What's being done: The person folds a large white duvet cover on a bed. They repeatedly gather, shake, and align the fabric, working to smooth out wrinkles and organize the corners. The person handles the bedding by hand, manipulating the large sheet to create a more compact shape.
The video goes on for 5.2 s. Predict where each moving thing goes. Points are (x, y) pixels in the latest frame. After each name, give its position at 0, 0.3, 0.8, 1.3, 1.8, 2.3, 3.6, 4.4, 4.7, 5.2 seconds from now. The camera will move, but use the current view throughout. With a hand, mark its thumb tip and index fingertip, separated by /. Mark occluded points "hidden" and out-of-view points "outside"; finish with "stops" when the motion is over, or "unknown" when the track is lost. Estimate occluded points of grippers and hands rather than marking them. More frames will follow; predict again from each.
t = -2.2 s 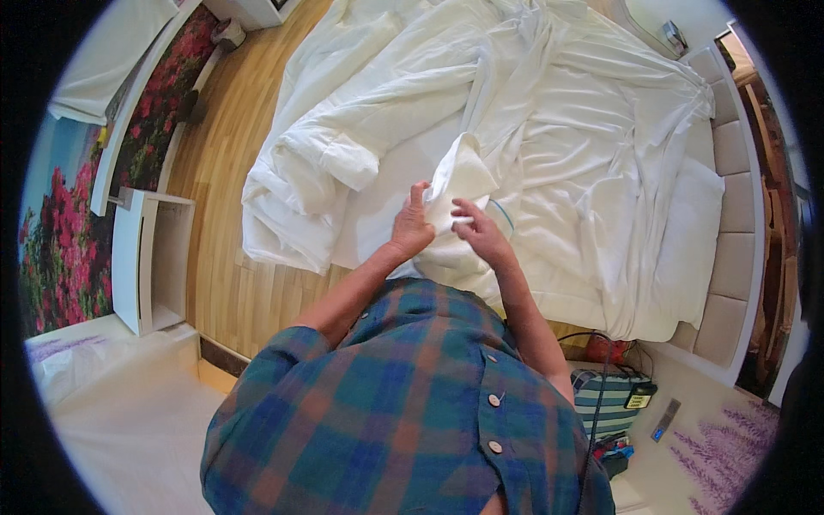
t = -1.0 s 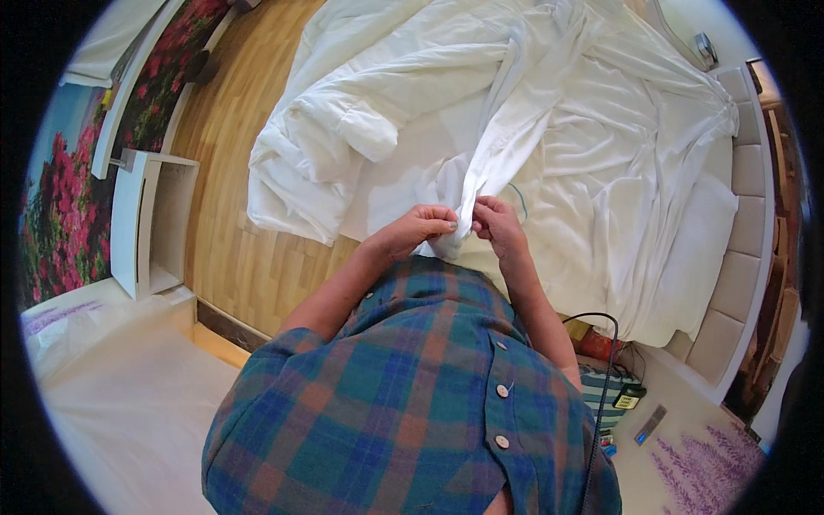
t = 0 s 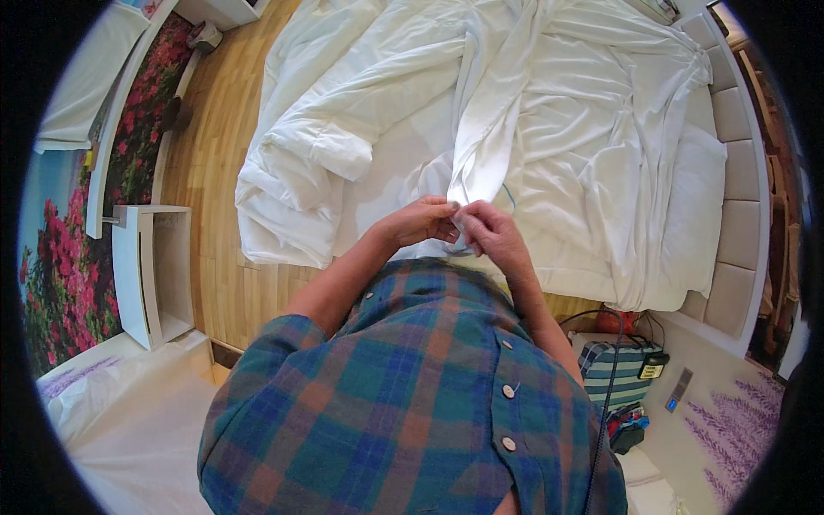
white duvet cover with blue stripe: (566, 129) (565, 128) (575, 125) (581, 136) (568, 146) (576, 135) (577, 144) (571, 140) (560, 145) (561, 145)
left hand: (457, 206)/(464, 215) (457, 210)/(468, 212) (496, 167)/(501, 175) (501, 148)/(512, 150) (377, 77)/(369, 64) (470, 149)/(476, 150) (410, 207)/(411, 198) (444, 226)/(448, 184) (368, 198)/(380, 176) (345, 201)/(335, 169)
right hand: (465, 217)/(459, 221) (466, 216)/(475, 215) (520, 181)/(515, 177) (551, 181)/(542, 177) (625, 194)/(616, 182) (511, 161)/(523, 137) (628, 186)/(613, 158) (502, 154)/(506, 140) (475, 211)/(484, 209) (515, 236)/(512, 231)

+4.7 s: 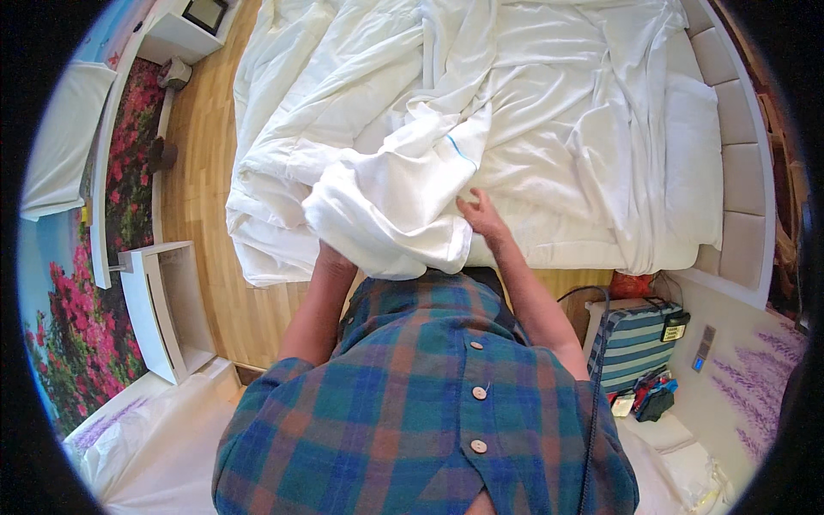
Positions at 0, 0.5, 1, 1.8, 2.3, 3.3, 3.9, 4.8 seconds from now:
white duvet cover with blue stripe: (528, 116) (521, 116) (523, 132) (512, 131) (502, 121) (483, 96) (521, 108) (525, 130)
white quilted duvet: (315, 109) (315, 109) (315, 109) (315, 109) (315, 109) (290, 151) (314, 136) (326, 148)
left hand: (339, 210)/(349, 186) (316, 219)/(303, 188) (338, 220)/(341, 206) (439, 234)/(433, 214) (440, 192)/(447, 190) (282, 172)/(252, 155) (350, 82)/(377, 96) (367, 131)/(365, 128)
right hand: (455, 199)/(466, 195) (487, 224)/(481, 219) (440, 279)/(435, 270) (464, 209)/(465, 192) (444, 217)/(460, 174) (491, 175)/(483, 179) (564, 178)/(541, 173) (528, 232)/(516, 227)

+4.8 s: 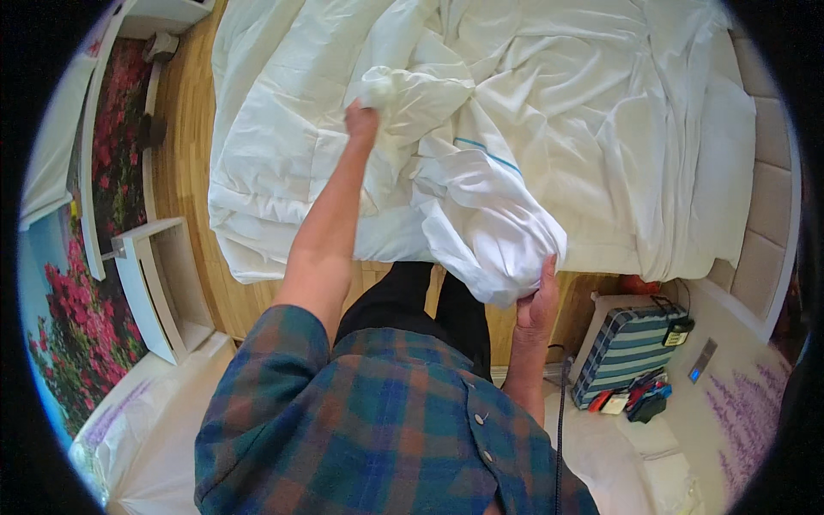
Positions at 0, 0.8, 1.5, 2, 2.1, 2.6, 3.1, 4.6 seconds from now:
white duvet cover with blue stripe: (566, 129) (642, 214) (604, 187) (603, 192) (595, 185) (584, 185) (588, 195) (590, 187)
white quilted duvet: (322, 122) (400, 176) (380, 118) (388, 104) (380, 103) (358, 116) (369, 131) (439, 122)
left hand: (371, 104)/(370, 99) (490, 304)/(511, 290) (463, 247)/(474, 228) (455, 258)/(467, 237) (461, 255)/(471, 234) (463, 276)/(474, 251) (481, 294)/(490, 265) (445, 244)/(463, 243)
right hand: (553, 256)/(538, 242) (527, 330)/(530, 305) (536, 271)/(557, 258) (496, 265)/(503, 261) (497, 262)/(505, 257) (462, 309)/(476, 283) (509, 297)/(515, 289) (494, 259)/(504, 256)

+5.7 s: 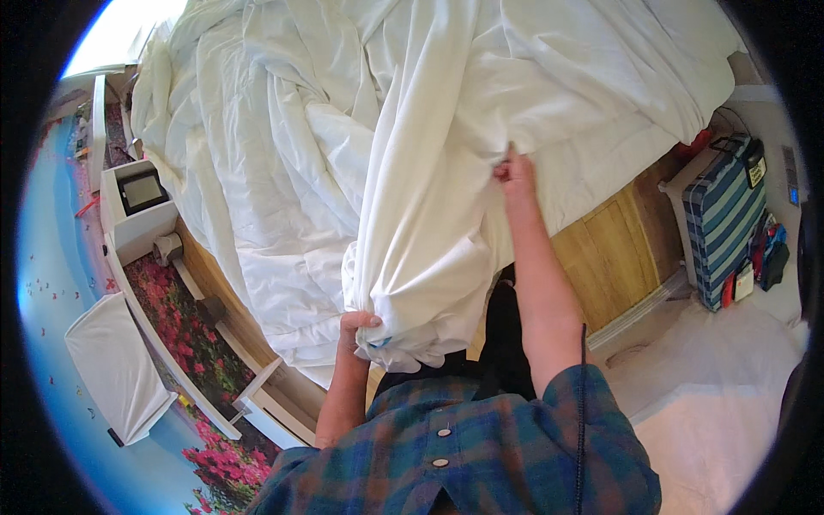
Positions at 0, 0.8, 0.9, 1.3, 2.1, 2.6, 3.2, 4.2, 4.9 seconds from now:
white duvet cover with blue stripe: (470, 122) (533, 114) (545, 109) (554, 110) (555, 122) (550, 137) (528, 131) (519, 131) (529, 141)
white quilted duvet: (257, 187) (280, 176) (283, 165) (288, 163) (294, 151) (285, 165) (285, 164) (308, 147) (307, 149)
left hand: (373, 322)/(385, 279) (456, 245)/(451, 229) (465, 240)/(471, 232) (480, 246)/(488, 237) (403, 225)/(417, 208) (426, 229)/(445, 230) (453, 274)/(459, 249) (422, 202)/(443, 183) (456, 239)/(468, 236)
right hand: (508, 141)/(507, 154) (469, 288)/(502, 254) (467, 288)/(505, 253) (489, 294)/(504, 267) (482, 297)/(503, 272) (443, 333)/(457, 290) (501, 242)/(532, 214) (510, 201)/(503, 194) (516, 262)/(542, 242)

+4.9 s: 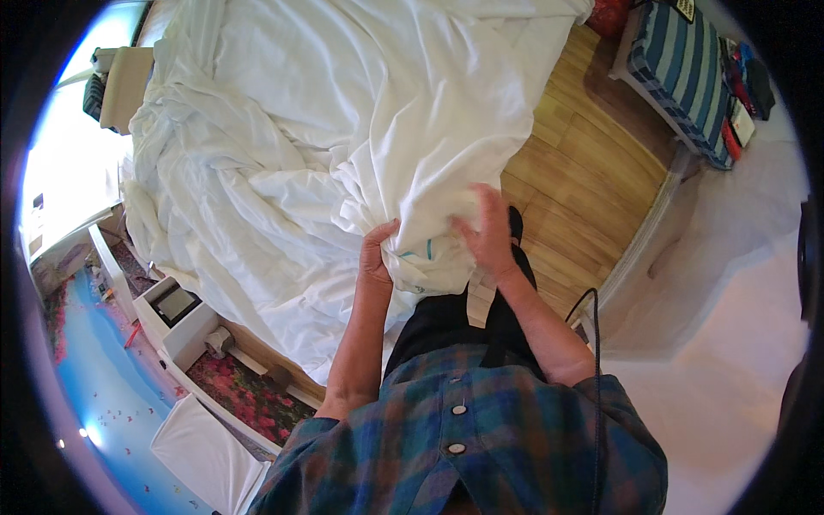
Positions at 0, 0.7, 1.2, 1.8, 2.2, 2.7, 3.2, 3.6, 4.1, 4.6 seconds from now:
white duvet cover with blue stripe: (412, 109) (419, 96) (417, 100) (394, 86) (383, 46) (407, 38) (440, 32) (422, 35) stops
white quilted duvet: (245, 212) (245, 210) (248, 221) (234, 218) (218, 222) (219, 213) (235, 184) (233, 185) (236, 172) (238, 172)
left hand: (391, 224)/(406, 215) (383, 213)/(403, 195) (397, 205)/(409, 191) (381, 225)/(392, 211) (365, 197)/(381, 184) (402, 199)/(416, 188) (417, 146)/(430, 139) (416, 161)/(430, 159) (420, 131)/(432, 131) (436, 189)/(440, 171)
right hand: (457, 218)/(471, 188) (443, 248)/(441, 233) (450, 269)/(452, 260) (445, 196)/(442, 175) (442, 143)/(454, 121) (505, 129)/(490, 124) (522, 183)/(528, 183) (433, 160)/(440, 141) (421, 245)/(421, 240) (440, 148)/(455, 121)

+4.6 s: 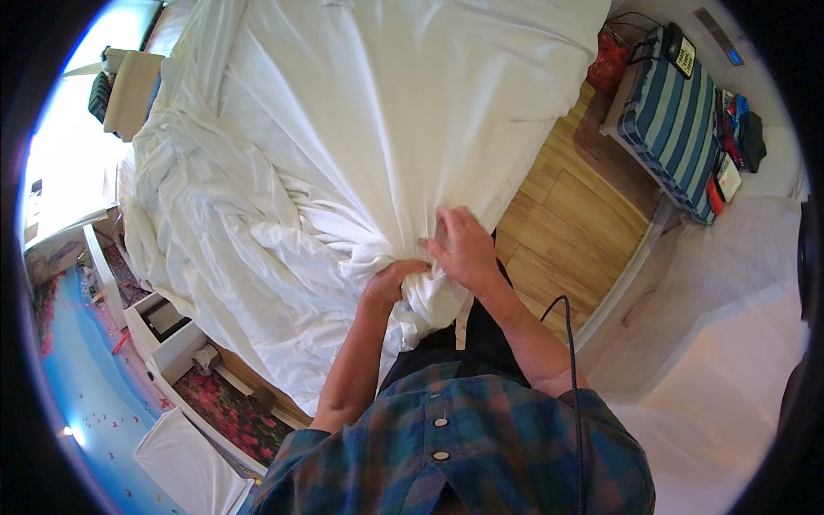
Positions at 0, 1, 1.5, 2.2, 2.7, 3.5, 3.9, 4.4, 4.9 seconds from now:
white duvet cover with blue stripe: (418, 116) (413, 113) (413, 136) (426, 133) (431, 124) (425, 139) (420, 130) (434, 118) (419, 106)
white quilted duvet: (245, 238) (245, 238) (238, 250) (244, 264) (249, 258) (251, 260) (248, 253) (249, 253) (246, 243)
left hand: (424, 267)/(428, 248) (373, 271)/(383, 249) (352, 236)/(355, 210) (390, 230)/(404, 215) (392, 230)/(408, 217) (398, 269)/(422, 242) (424, 276)/(431, 247) (460, 297)/(464, 275) (453, 287)/(454, 265)
right hand: (429, 238)/(444, 214) (382, 265)/(387, 259) (389, 281)/(392, 268) (531, 153)/(525, 156) (419, 249)/(420, 243) (414, 254)/(415, 248) (362, 241)/(360, 232) (447, 219)/(457, 195) (374, 257)/(377, 244)

